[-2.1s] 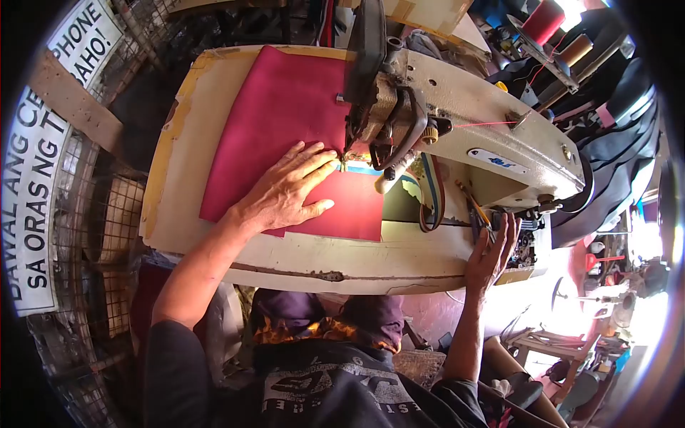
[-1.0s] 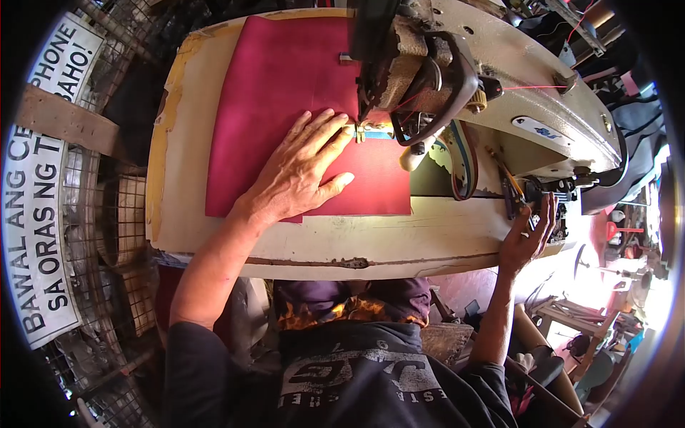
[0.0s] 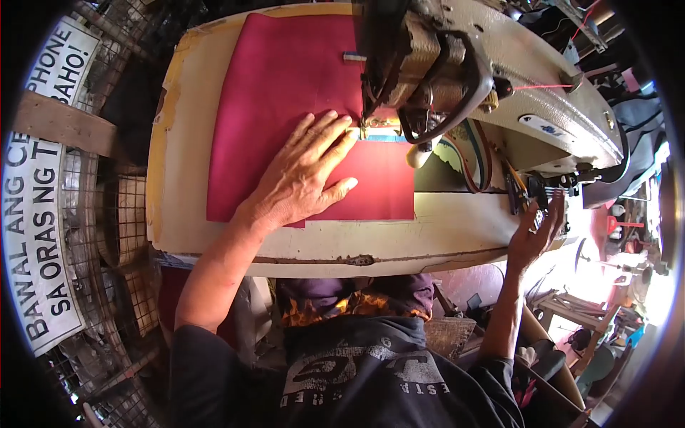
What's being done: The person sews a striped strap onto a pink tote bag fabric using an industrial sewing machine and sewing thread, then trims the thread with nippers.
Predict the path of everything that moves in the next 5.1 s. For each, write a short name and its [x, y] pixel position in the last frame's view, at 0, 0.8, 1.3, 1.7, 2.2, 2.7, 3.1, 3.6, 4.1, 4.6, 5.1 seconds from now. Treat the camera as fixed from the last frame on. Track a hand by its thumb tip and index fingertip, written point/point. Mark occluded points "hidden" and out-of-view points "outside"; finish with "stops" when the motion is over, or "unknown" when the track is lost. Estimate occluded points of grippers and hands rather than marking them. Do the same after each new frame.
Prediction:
pink tote bag with striped strap: [303, 118] [301, 120] [247, 108] [222, 185] [217, 193] [240, 206] [242, 208] [241, 203] [191, 198] [177, 203] [221, 200]
dark thread nippers: [513, 195] [513, 195] [513, 195] [513, 195] [513, 195] [493, 184] [315, 168] [417, 188] [295, 168] [278, 146] [489, 193]
left hand: [347, 180]/[355, 130] [354, 157]/[357, 115] [286, 114]/[282, 79] [269, 164]/[243, 133] [277, 148]/[277, 141] [287, 142]/[283, 143] [302, 140]/[297, 143] [342, 212]/[317, 186] [216, 165]/[226, 165] [211, 166]/[222, 179] [301, 204]/[301, 170]
right hand: [542, 204]/[559, 191] [612, 180]/[615, 165] [617, 134]/[620, 126] [619, 135]/[621, 125] [498, 204]/[515, 185] [506, 198]/[503, 185] [309, 178]/[330, 158] [405, 201]/[414, 191] [293, 180]/[311, 168] [276, 155]/[292, 152] [483, 190]/[497, 180]

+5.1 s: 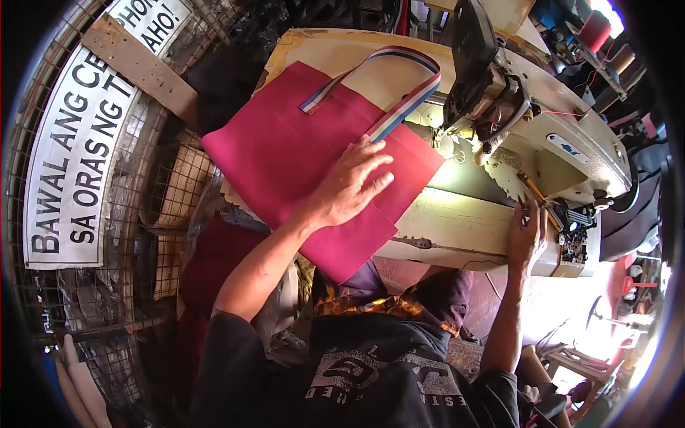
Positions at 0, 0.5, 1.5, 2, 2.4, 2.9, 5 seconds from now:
pink tote bag with striped strap: [319, 166] [322, 166] [327, 178] [304, 219] [222, 299] [177, 332] hidden
dark thread nippers: [523, 210] [522, 209] [524, 208] [533, 200] [535, 197] [536, 197] hidden
left hand: [389, 181]/[389, 159] [297, 85]/[292, 72] [298, 108]/[292, 84] [261, 152]/[256, 154] [181, 253]/[186, 256] [137, 365]/[136, 362] unknown

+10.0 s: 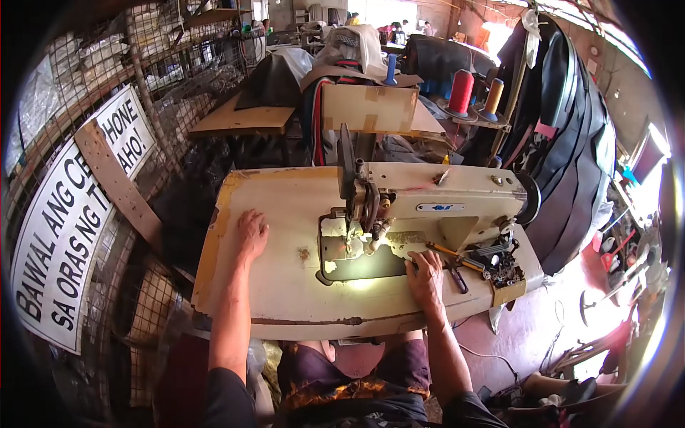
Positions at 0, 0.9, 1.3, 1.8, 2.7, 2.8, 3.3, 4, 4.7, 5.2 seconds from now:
plain pink fabric panel: hidden [208, 378] [208, 378] [208, 378] [208, 378] [208, 378] [196, 377] [203, 382] [299, 308] [318, 307]

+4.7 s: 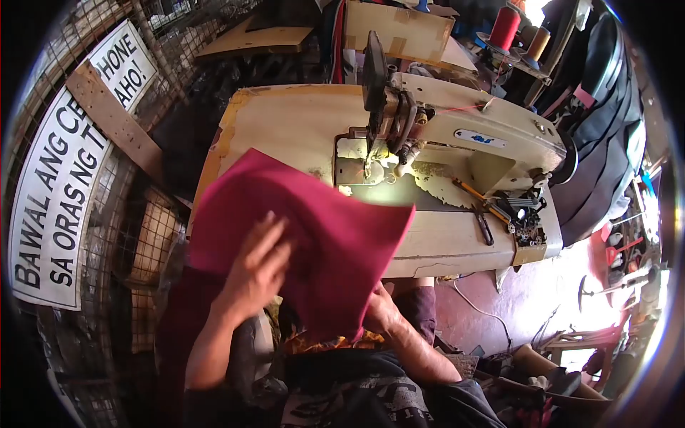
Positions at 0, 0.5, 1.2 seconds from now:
plain pink fabric panel: [305, 241] [327, 240] [322, 209]
left hand: [282, 261]/[290, 244] [299, 231]/[296, 204] [292, 219]/[276, 185]
right hand: [349, 282]/[341, 270] [414, 279]/[437, 254] [413, 227]/[409, 213]

